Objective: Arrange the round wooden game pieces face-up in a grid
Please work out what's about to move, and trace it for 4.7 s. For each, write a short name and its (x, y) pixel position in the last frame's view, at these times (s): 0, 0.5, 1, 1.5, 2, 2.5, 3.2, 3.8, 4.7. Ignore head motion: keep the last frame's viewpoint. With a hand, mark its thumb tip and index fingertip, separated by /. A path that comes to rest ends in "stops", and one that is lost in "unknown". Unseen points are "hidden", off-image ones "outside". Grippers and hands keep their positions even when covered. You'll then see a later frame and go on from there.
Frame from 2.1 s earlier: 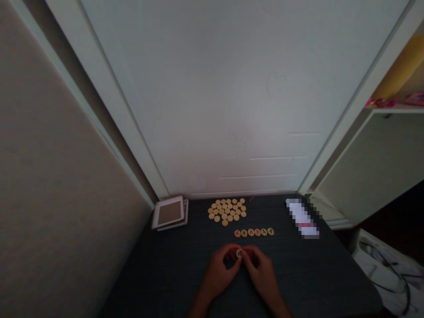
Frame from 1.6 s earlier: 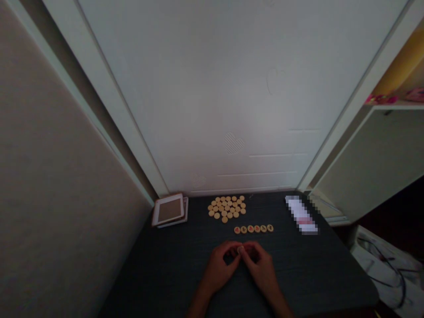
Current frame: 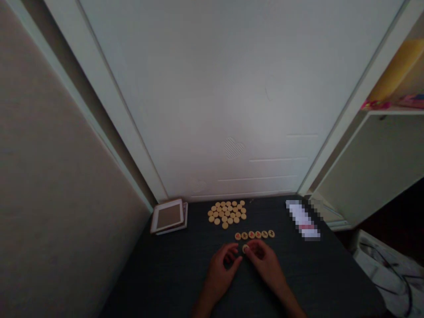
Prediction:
round wooden game piece: (246, 249) (238, 247) (238, 244) stops
round wooden game piece: (217, 221) (217, 221) (217, 221) (217, 221) (216, 220) (214, 240) (237, 260) (238, 257) (236, 254)
left hand: (240, 257)/(240, 247) (235, 250)/(237, 250) (232, 248)/(234, 249) (234, 250)/(235, 250) (219, 224)/(223, 218) (214, 244)/(218, 238) (241, 266)/(241, 258) (239, 260)/(240, 254) (238, 257)/(238, 255)
right hand: (245, 248)/(245, 248) (240, 245)/(240, 248) (245, 257)/(237, 249) (245, 259)/(237, 248) (248, 255)/(242, 252) (248, 253)/(244, 254) (241, 268)/(236, 262) (241, 266)/(237, 252) (242, 265)/(235, 252)

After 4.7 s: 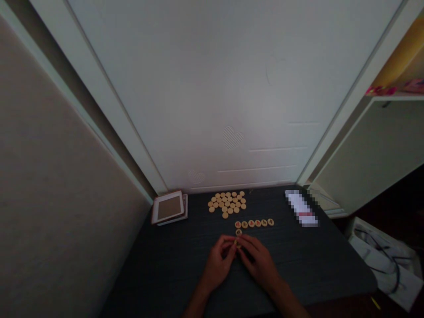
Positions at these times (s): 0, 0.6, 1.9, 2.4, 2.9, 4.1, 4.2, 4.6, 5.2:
round wooden game piece: (237, 242) (247, 235) (246, 231) stops
round wooden game piece: (211, 209) (211, 209) (211, 209) (211, 210) (237, 247) (235, 250) (236, 250) (238, 249) (242, 250)
left hand: (238, 244)/(238, 243) (237, 245)/(238, 243) (231, 234)/(232, 235) (215, 207)/(212, 201) (241, 251)/(239, 249) (240, 251)/(238, 251) (240, 251)/(239, 251) (238, 252)/(238, 247) (243, 255)/(244, 248)
right hand: (242, 251)/(236, 240) (251, 241)/(248, 236) (256, 241)/(249, 235) (258, 240)/(251, 236) (245, 256)/(241, 247) (240, 260)/(236, 249) (239, 261)/(236, 250) (242, 257)/(236, 243) (244, 251)/(240, 247)

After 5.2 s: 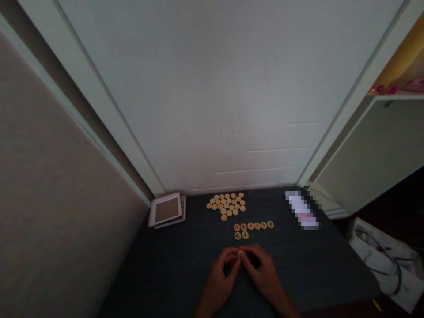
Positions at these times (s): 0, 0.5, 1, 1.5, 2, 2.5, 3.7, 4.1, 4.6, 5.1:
round wooden game piece: (240, 254) (241, 256) (241, 252) (254, 235) stops
round wooden game piece: (241, 195) (241, 195) (241, 195) (241, 195) (241, 195) (241, 195) (239, 194) (244, 196) (250, 199) (253, 208)
left hand: (242, 260)/(243, 253) (242, 261)/(243, 254) (241, 260)/(241, 253) (238, 257)/(239, 256) (239, 257)/(240, 258) (240, 257)/(241, 258) (233, 214)/(232, 202) (241, 210)/(241, 198) (242, 207)/(242, 198) (226, 206)/(224, 197)
right hand: (242, 256)/(239, 252) (244, 253)/(241, 254) (244, 253)/(242, 251) (255, 234)/(255, 235) (257, 234)/(255, 234) (259, 247)/(252, 236) (245, 199)/(237, 196) (244, 198)/(240, 198) (253, 200)/(246, 198) (251, 211)/(247, 207)

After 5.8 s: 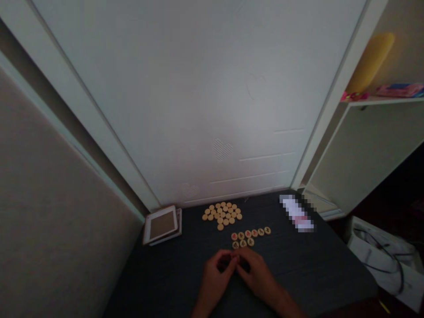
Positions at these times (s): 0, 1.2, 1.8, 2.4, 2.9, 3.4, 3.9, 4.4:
round wooden game piece: (236, 255) (237, 259) (239, 263) stops
left hand: (238, 259)/(238, 256) (237, 264)/(239, 256) (241, 268)/(243, 258) stops
right hand: (236, 266)/(230, 259) (241, 265)/(237, 256) (242, 262)/(240, 262) (243, 263)/(242, 263) (243, 263)/(242, 267) (242, 265)/(241, 266) (242, 265)/(240, 264) (243, 265)/(239, 262)

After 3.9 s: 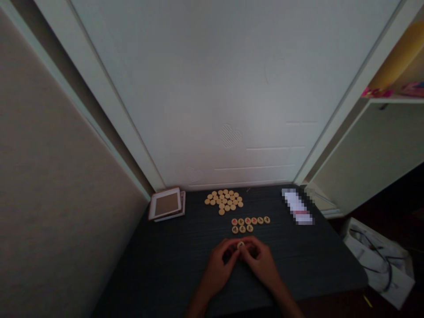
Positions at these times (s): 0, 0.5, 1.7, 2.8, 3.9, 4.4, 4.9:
right hand: (240, 246)/(238, 245) (241, 246)/(237, 243) (240, 245)/(238, 246) (237, 250)/(236, 244) (255, 238)/(250, 229) (238, 246)/(238, 249) (243, 243)/(242, 240)

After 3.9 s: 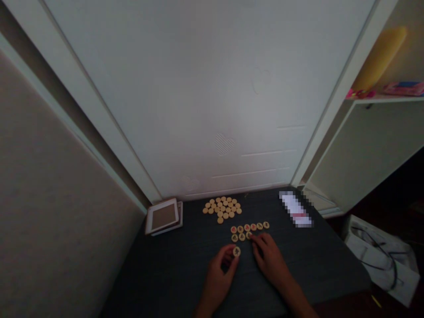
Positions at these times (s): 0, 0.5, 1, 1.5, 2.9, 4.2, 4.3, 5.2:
round wooden game piece: (237, 252) (240, 255) (240, 254) (257, 235) stops
round wooden game piece: (220, 220) (220, 220) (220, 220) (220, 220) (220, 220) (234, 253) stops
left hand: (238, 256)/(237, 248) (239, 262)/(241, 253) (240, 262)/(241, 250) (238, 258)/(240, 254) (224, 224)/(219, 220) (235, 253)/(236, 250) stops
right hand: (255, 245)/(249, 237) (237, 256)/(238, 259) (243, 253)/(241, 248) (256, 234)/(257, 234) (265, 246)/(260, 242) (238, 260)/(234, 251) stops

